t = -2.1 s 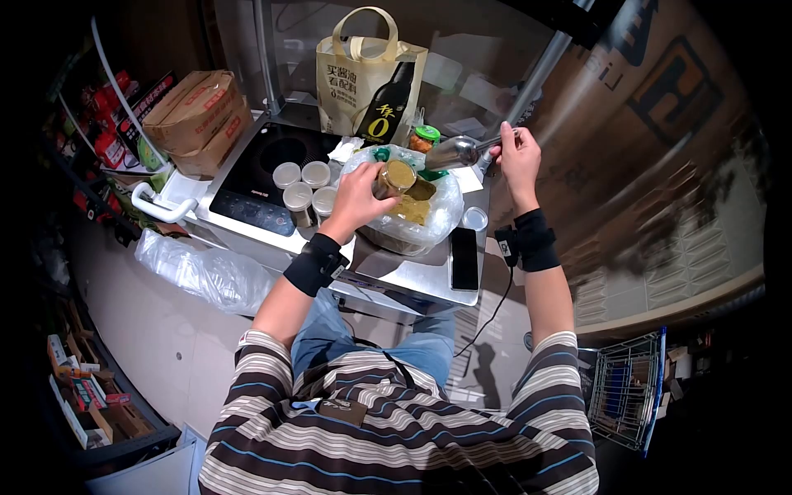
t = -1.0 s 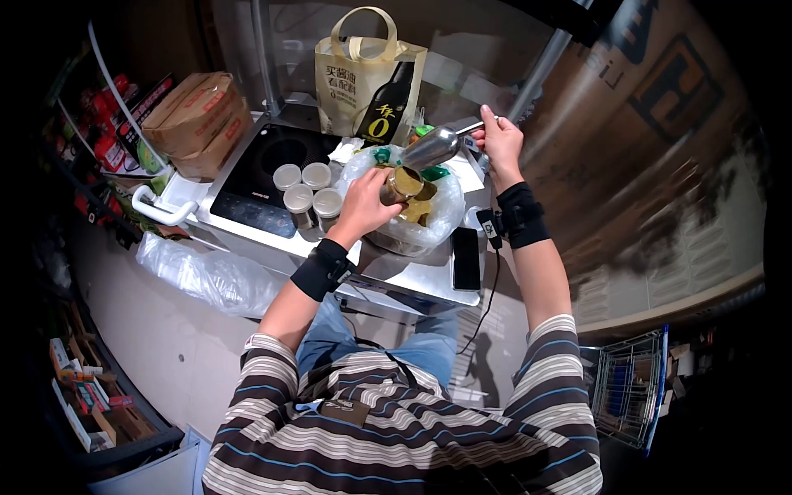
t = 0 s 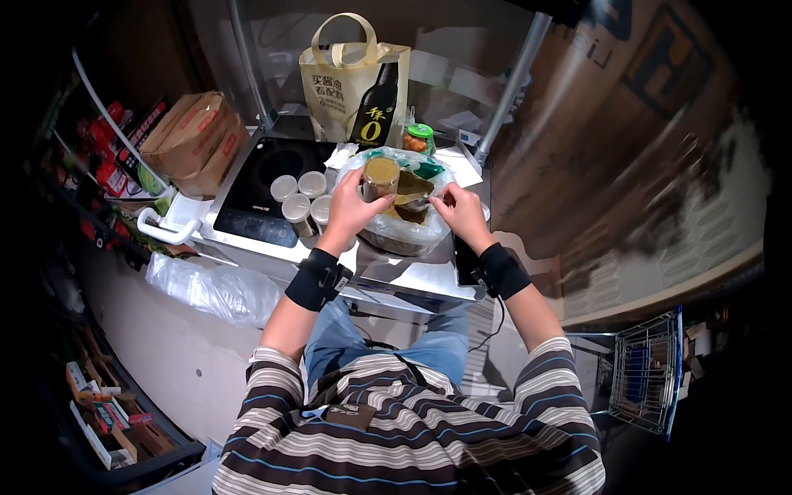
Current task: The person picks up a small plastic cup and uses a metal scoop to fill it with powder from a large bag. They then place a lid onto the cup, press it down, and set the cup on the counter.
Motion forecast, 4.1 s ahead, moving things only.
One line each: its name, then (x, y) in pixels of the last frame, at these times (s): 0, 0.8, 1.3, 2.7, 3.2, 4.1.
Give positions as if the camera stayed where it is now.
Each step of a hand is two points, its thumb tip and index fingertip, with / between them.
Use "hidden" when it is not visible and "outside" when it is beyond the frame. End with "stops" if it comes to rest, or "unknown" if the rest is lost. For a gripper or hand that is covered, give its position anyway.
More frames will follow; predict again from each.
clear plastic jar: (380, 181) (419, 185) (435, 193) (397, 270) (401, 274) (391, 288)
clear plastic lid: (485, 213) (485, 213) (485, 213) (487, 199) (417, 261) (400, 279)
left hand: (390, 194)/(373, 167) (410, 203)/(399, 171) (387, 177)/(384, 172) (404, 282)/(386, 250) (410, 290)/(397, 254) (395, 300)/(386, 262)
right hand: (433, 196)/(443, 193) (403, 193)/(419, 170) (421, 198)/(438, 172) (489, 190)/(490, 176) (418, 276)/(432, 263) (407, 290)/(401, 253)

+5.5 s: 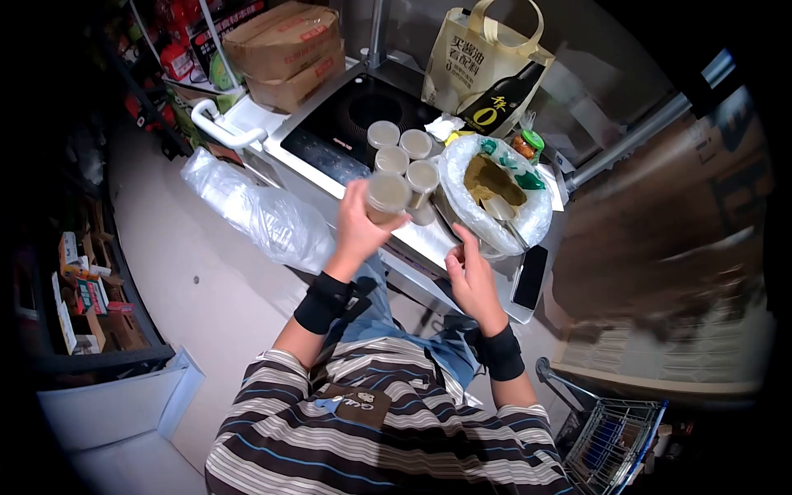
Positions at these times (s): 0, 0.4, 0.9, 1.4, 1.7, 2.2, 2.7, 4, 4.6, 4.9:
clear plastic jar: (385, 203) (355, 167) stops
clear plastic lid: (389, 191) (356, 157) stops
clear plastic jar: hidden hidden hidden hidden hidden hidden hidden (417, 263) (447, 256) (461, 243)
clear plastic lid: hidden hidden hidden hidden hidden hidden hidden (472, 268) (498, 279) (498, 279)
long plastic bag of empty jars: (256, 214) (256, 214) (256, 214) (256, 214) (256, 214) (242, 211) (238, 212) (270, 215) stops
left hand: (408, 214)/(380, 179) (375, 174)/(349, 143) (462, 183)/(451, 192) (482, 186)/(486, 178) (304, 198)/(307, 193) (314, 275)/(305, 263) (305, 280)/(298, 260) (422, 278)/(424, 243) (453, 275)/(451, 231) (464, 264)/(464, 220)
right hand: (446, 256)/(456, 225) (444, 274)/(449, 250) (508, 242)/(507, 231) (529, 244)/(529, 236) (496, 245)/(494, 239) (288, 251)/(279, 242) (291, 229)/(285, 200) (460, 281)/(472, 248) (519, 266)/(535, 264) (515, 236)/(527, 227)

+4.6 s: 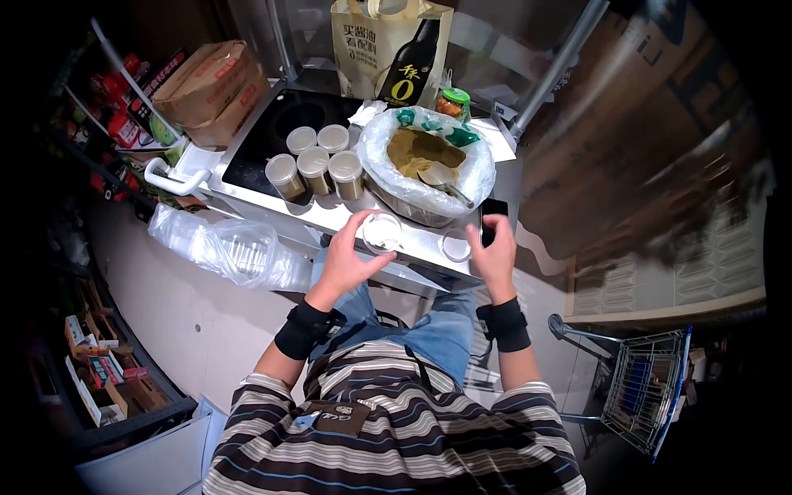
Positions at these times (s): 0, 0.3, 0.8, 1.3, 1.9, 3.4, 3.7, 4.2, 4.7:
metal scoop: (442, 178) (441, 178) (417, 158) (397, 157) (422, 154) (459, 134) (456, 128) (461, 121) (480, 147)
clear plastic jar: (380, 235) (395, 219) (396, 214) (398, 211) (391, 216) (425, 142) (425, 144) (422, 144) (404, 130)
left hand: (392, 253)/(378, 210) (403, 238)/(393, 196) (404, 230)/(392, 196) (405, 221)/(396, 194) (397, 235)/(392, 200) (425, 155)/(417, 118) (430, 156)/(418, 123) (432, 156)/(417, 123) (417, 139)/(395, 111)
right hand: (469, 225)/(487, 219) (456, 196)/(467, 183) (452, 166)/(453, 164) (422, 159)/(419, 158) (458, 162)/(455, 160) (494, 106)/(497, 110) (478, 87)/(482, 94) (500, 93)/(498, 93) (495, 120)/(498, 123)

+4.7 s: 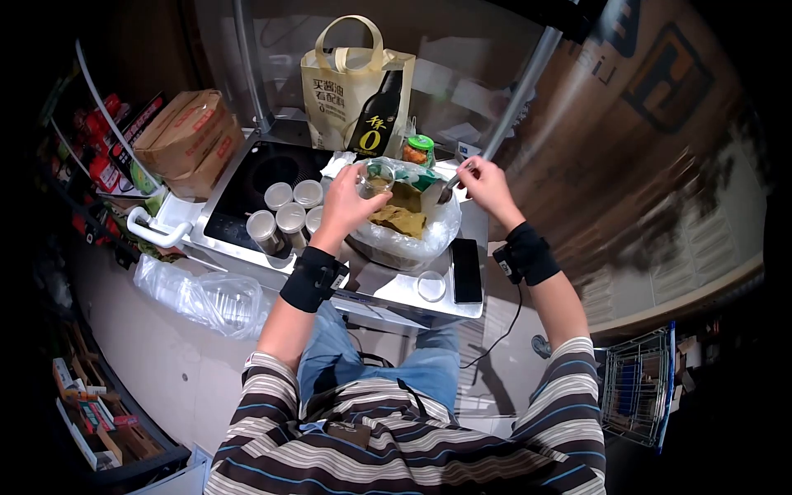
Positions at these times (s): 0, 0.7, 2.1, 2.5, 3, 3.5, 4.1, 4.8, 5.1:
metal scoop: (445, 192) (385, 202) (443, 183) (428, 187) (419, 180) (431, 155) (429, 180) (409, 202) (402, 203)
clear plastic jar: (374, 183) (354, 176) (383, 182) (395, 195) (393, 197) (388, 194) (372, 181) stops
left hand: (386, 192)/(364, 166) (372, 185)/(351, 160) (388, 194)/(373, 158) (400, 202)/(388, 169) (400, 209)/(387, 178) (399, 206)/(380, 178) (388, 191)/(361, 165) (383, 197)/(359, 170) (383, 197)/(358, 171)
right hand: (458, 166)/(461, 168) (414, 188)/(407, 192) (493, 187)/(481, 186) (477, 171)/(469, 175) (436, 142)/(437, 154) (461, 121)/(458, 127) (439, 170)/(440, 166) (422, 202)/(417, 194) (411, 196)/(410, 192)

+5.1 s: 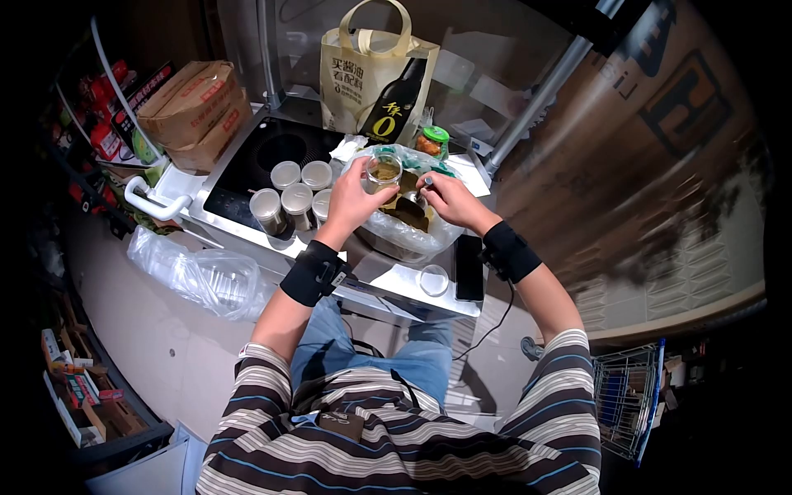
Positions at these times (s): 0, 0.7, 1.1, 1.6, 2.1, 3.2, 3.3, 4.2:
metal scoop: (415, 194) (415, 208) (435, 192) (456, 163) (440, 169) (429, 198) (428, 201) (439, 197)
clear plastic jar: (382, 172) (381, 169) (383, 163) (405, 183) (406, 187) (391, 178) stops
left hand: (396, 186)/(372, 157) (395, 182)/(370, 151) (395, 176)/(373, 144) (412, 193)/(399, 158) (413, 198)/(400, 165) (399, 192)/(381, 156) stops
right hand: (425, 189)/(423, 184) (445, 184)/(439, 190) (482, 184)/(473, 185) (513, 153)/(502, 154) (470, 136)/(468, 146) (433, 191)/(437, 187) (430, 191)/(435, 189) (487, 186)/(477, 188)

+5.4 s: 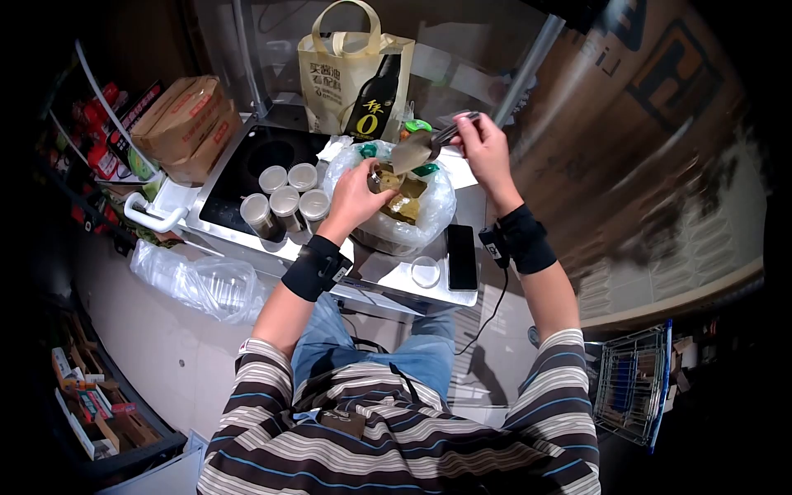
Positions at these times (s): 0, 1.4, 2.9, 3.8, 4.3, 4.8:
metal scoop: (417, 150) (385, 203) (433, 174) (411, 164) (407, 159) (423, 153)
clear plastic jar: (384, 179) (359, 168) (374, 177) (385, 182) stops
left hand: (392, 189)/(375, 159) (374, 177)/(351, 153) (379, 187)/(364, 152) (389, 194)/(371, 150) stops
right hand: (460, 116)/(454, 119) (411, 178)/(405, 181) (483, 161)/(474, 163) (440, 122)/(441, 135) (435, 123)/(436, 129) (450, 111)/(454, 122)

